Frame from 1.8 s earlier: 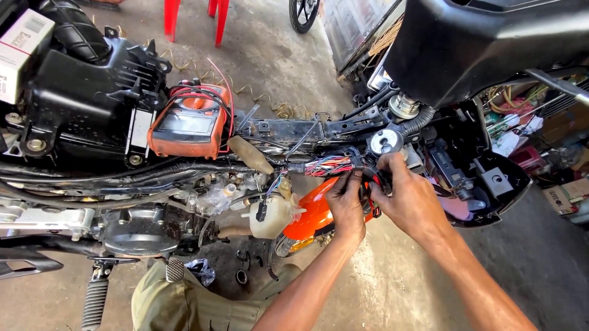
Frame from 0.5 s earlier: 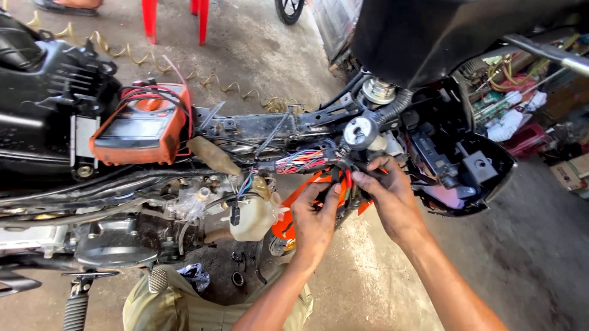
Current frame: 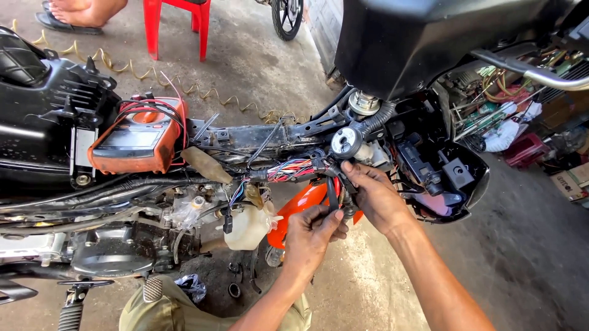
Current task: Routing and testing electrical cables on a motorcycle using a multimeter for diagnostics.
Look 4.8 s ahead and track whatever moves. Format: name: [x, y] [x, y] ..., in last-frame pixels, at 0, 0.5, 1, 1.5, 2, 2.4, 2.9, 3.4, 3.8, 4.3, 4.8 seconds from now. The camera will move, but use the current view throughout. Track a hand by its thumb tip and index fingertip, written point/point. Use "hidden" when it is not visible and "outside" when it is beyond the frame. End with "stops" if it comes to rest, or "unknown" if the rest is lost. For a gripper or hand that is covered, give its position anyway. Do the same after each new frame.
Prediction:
black electrical tape strip: [332, 198] [332, 195] [309, 156] [303, 153] [295, 151] [302, 135] [302, 135] [302, 135] [304, 143] [316, 158] [325, 187]
multicolored wiring harness: [294, 170] [296, 169] [314, 170] [312, 163] [300, 167] [307, 168] [298, 171] [296, 172] stops
left hand: [342, 212]/[345, 214] [344, 213]/[344, 231] [338, 125]/[337, 138] [326, 123]/[325, 133] [317, 102]/[316, 125] [280, 159]/[272, 137] [331, 187]/[337, 190] [329, 177]/[332, 188] [329, 179]/[330, 194] [334, 190]/[333, 184] [334, 197]/[327, 189]
right hand: [346, 166]/[342, 171] [341, 173]/[351, 182] [332, 174]/[344, 175] [322, 172]/[338, 159] [328, 187]/[325, 151] [330, 188]/[326, 158] [327, 188]/[323, 160] [338, 190]/[333, 160] [338, 191]/[330, 158] [338, 191]/[330, 156] [340, 192]/[335, 163]

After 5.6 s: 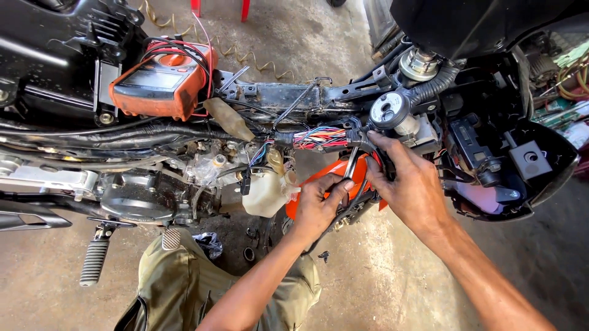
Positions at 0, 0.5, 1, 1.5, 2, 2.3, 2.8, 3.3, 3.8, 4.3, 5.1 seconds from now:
black electrical tape strip: [351, 165] [367, 181] [363, 135] [358, 125] [345, 126] [346, 139] [355, 151] [355, 153] [346, 153] [345, 163] [354, 163]
multicolored wiring harness: [322, 139] [326, 140] [296, 139] [346, 148] [334, 137] [322, 143] [324, 145] [326, 143] [325, 138] [324, 143] [321, 143]
left hand: [351, 182]/[352, 191] [371, 200]/[368, 215] [385, 108]/[385, 128] [366, 92]/[373, 109] [323, 45]/[328, 76] [340, 181]/[342, 164] [348, 166]/[352, 151] [346, 173]/[342, 156] [333, 161]/[342, 155] [358, 157]/[358, 170] [352, 175]/[352, 177]
right hand: [373, 163]/[370, 136] [374, 164]/[371, 140] [370, 160]/[370, 152] [368, 159]/[365, 134] [367, 166]/[361, 123] [364, 170]/[358, 129] [361, 174]/[358, 133] [357, 168]/[359, 135] [365, 163]/[354, 126] [363, 166]/[358, 133] [376, 182]/[370, 126]

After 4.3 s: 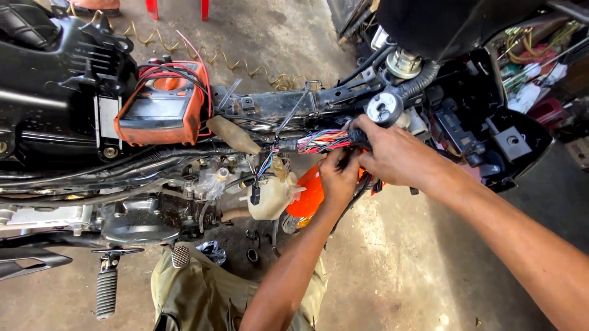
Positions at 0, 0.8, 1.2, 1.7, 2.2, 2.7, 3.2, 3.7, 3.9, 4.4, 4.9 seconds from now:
black electrical tape strip: [346, 156] [351, 155] [348, 158] [353, 164] [364, 161] [352, 119] [349, 129] [324, 99] [356, 142] [349, 133] [349, 134]
multicolored wiring harness: [325, 141] [324, 141] [322, 143] [325, 143] [324, 140] [341, 137] [295, 140] [337, 138] [358, 144] [356, 138] [354, 135]
left hand: [354, 148]/[355, 161] [351, 166]/[351, 168] [348, 171]/[348, 159] [354, 181]/[357, 188] [369, 179]/[367, 194] [357, 95]/[360, 102] [341, 97]/[347, 113] [337, 95]/[338, 109] [351, 147]/[353, 132] [349, 145]/[351, 125] [346, 144]/[351, 120]
right hand: [365, 158]/[355, 127] [378, 170]/[367, 121] [373, 167]/[376, 135] [375, 166]/[371, 135] [371, 161]/[364, 141] [367, 155]/[361, 139] [364, 163]/[355, 134] [366, 162]/[376, 145] [366, 160]/[382, 149] [370, 158]/[390, 146] [371, 157]/[389, 143]

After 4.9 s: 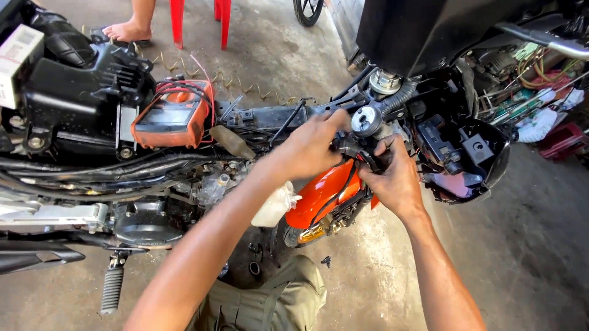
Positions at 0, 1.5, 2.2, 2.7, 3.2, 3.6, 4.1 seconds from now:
multicolored wiring harness: [346, 147] [345, 151] [286, 154] [347, 153] [345, 149] [342, 149] [341, 146]
left hand: [338, 155]/[342, 133] [344, 158]/[338, 147] [342, 151]/[347, 137] [343, 154]/[344, 141] [341, 154]/[346, 140] [339, 154]/[339, 138] [335, 154]/[335, 137]
right hand: [362, 167]/[378, 154] [360, 172]/[374, 160] [353, 174]/[370, 148] [348, 173]/[366, 147] [348, 165]/[354, 150] [345, 168]/[353, 151] [347, 162]/[353, 141]

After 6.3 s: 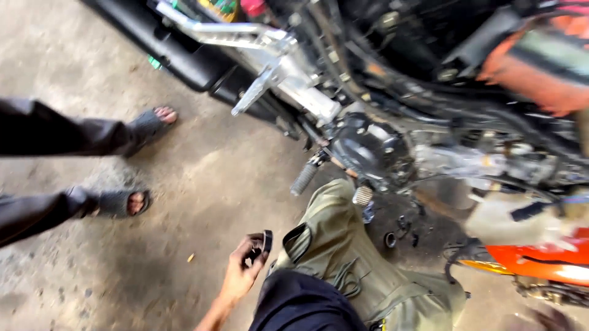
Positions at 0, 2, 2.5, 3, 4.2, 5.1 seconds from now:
black electrical tape strip: [260, 248] hidden hidden outside outside outside

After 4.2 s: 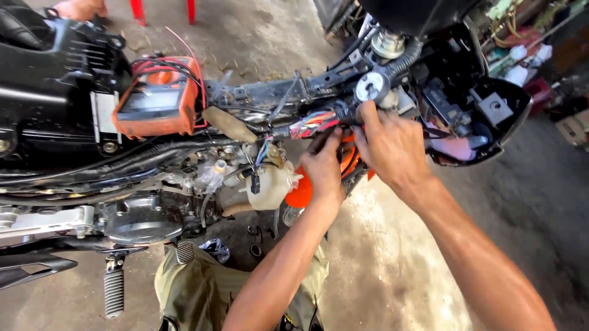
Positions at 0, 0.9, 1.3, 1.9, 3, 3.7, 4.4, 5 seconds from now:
black electrical tape strip: [322, 141] [320, 145] [327, 145] [335, 143] [327, 170] [334, 158] [336, 147] [332, 154]
left hand: [343, 128]/[341, 127] [344, 130]/[344, 129] [346, 130]/[346, 126] [347, 132]/[356, 133] [321, 173]/[327, 171] [333, 188]/[329, 184] [338, 164]/[331, 158] [324, 153]/[329, 157]
right hand: [356, 129]/[364, 117] [355, 134]/[349, 105] [362, 126]/[341, 111] [359, 125]/[347, 118] [362, 124]/[345, 107] [335, 170]/[336, 167] [335, 169]/[332, 169] [333, 169]/[330, 169]

